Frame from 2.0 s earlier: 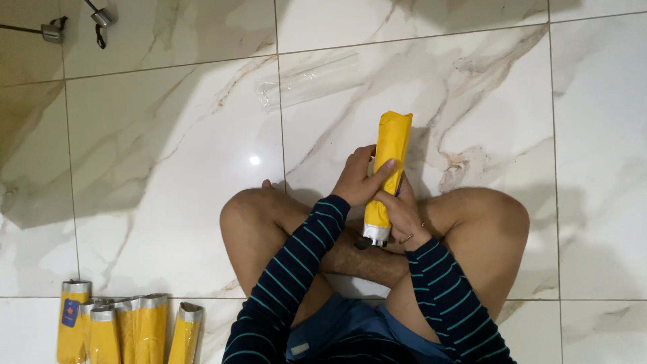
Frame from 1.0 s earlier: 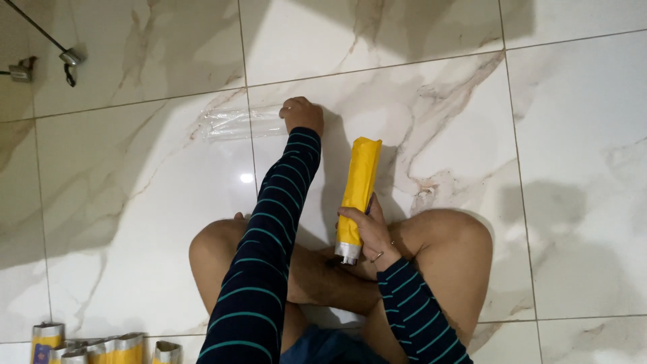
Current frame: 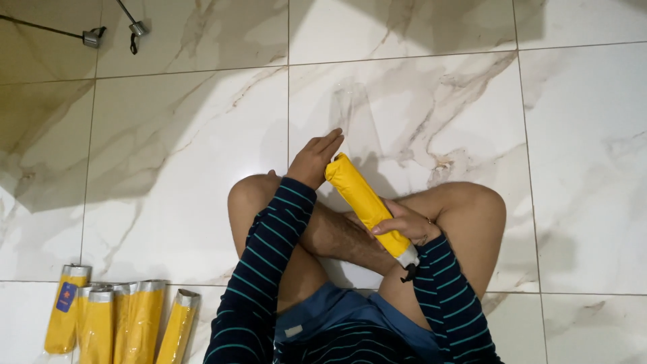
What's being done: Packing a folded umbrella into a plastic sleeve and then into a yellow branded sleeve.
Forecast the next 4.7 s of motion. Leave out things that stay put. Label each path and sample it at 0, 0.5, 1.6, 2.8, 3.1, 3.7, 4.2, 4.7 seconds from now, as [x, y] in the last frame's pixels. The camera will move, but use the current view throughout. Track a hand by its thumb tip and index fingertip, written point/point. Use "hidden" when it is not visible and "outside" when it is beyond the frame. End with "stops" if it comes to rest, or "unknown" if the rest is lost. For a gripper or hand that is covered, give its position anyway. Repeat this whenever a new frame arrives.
yellow folded umbrella: [370, 209] [376, 200] [374, 200] [359, 174] [364, 164] [343, 140] [346, 136] [351, 137]
clear plastic sleeve: [353, 123] [355, 117] [331, 125] [345, 123] [356, 121] [335, 121] [341, 122] [350, 128]
left hand: [328, 157]/[340, 137] [336, 159]/[346, 142] [343, 169]/[352, 157] [375, 157]/[352, 150] [379, 165]/[355, 150] [349, 125]/[344, 137] [341, 115]/[351, 131] [354, 123]/[354, 140]
right hand: [367, 232]/[359, 215] [371, 217]/[362, 204] [367, 210]/[364, 186] [351, 194]/[386, 153] [355, 190]/[396, 148] [352, 176]/[354, 157] [350, 176]/[351, 158] [351, 176]/[359, 152]

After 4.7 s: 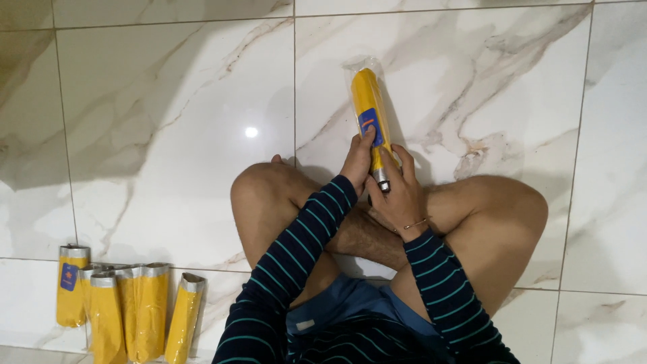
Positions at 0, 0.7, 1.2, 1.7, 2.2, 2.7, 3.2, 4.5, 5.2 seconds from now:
clear plastic sleeve: [371, 119] [374, 124] [377, 125] [381, 126] [382, 116] [384, 121] stops
left hand: [379, 119]/[374, 130] [379, 121]/[378, 130] [387, 125]/[373, 134] [391, 135]/[382, 137] [387, 136]/[380, 134] [388, 133]/[384, 134] stops

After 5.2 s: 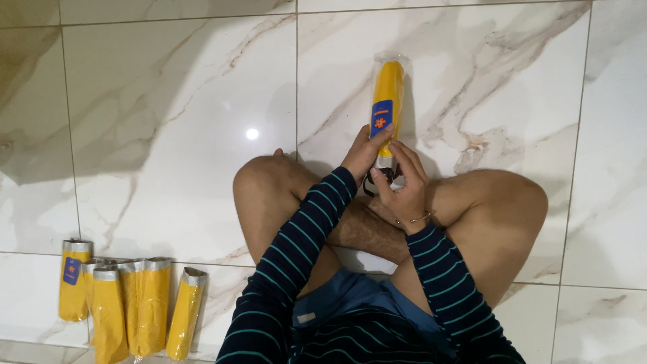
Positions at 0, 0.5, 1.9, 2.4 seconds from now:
yellow folded umbrella: [385, 121] [383, 115] [372, 130] [394, 175]
clear plastic sleeve: [385, 116] [384, 112] [373, 127] [396, 173]
left hand: [392, 124]/[386, 129] [397, 130]/[387, 130] [391, 133]/[364, 124] [392, 204]/[390, 162]
right hand: [371, 167]/[389, 146] [377, 163]/[385, 158] [363, 181]/[376, 158] [426, 136]/[438, 130]

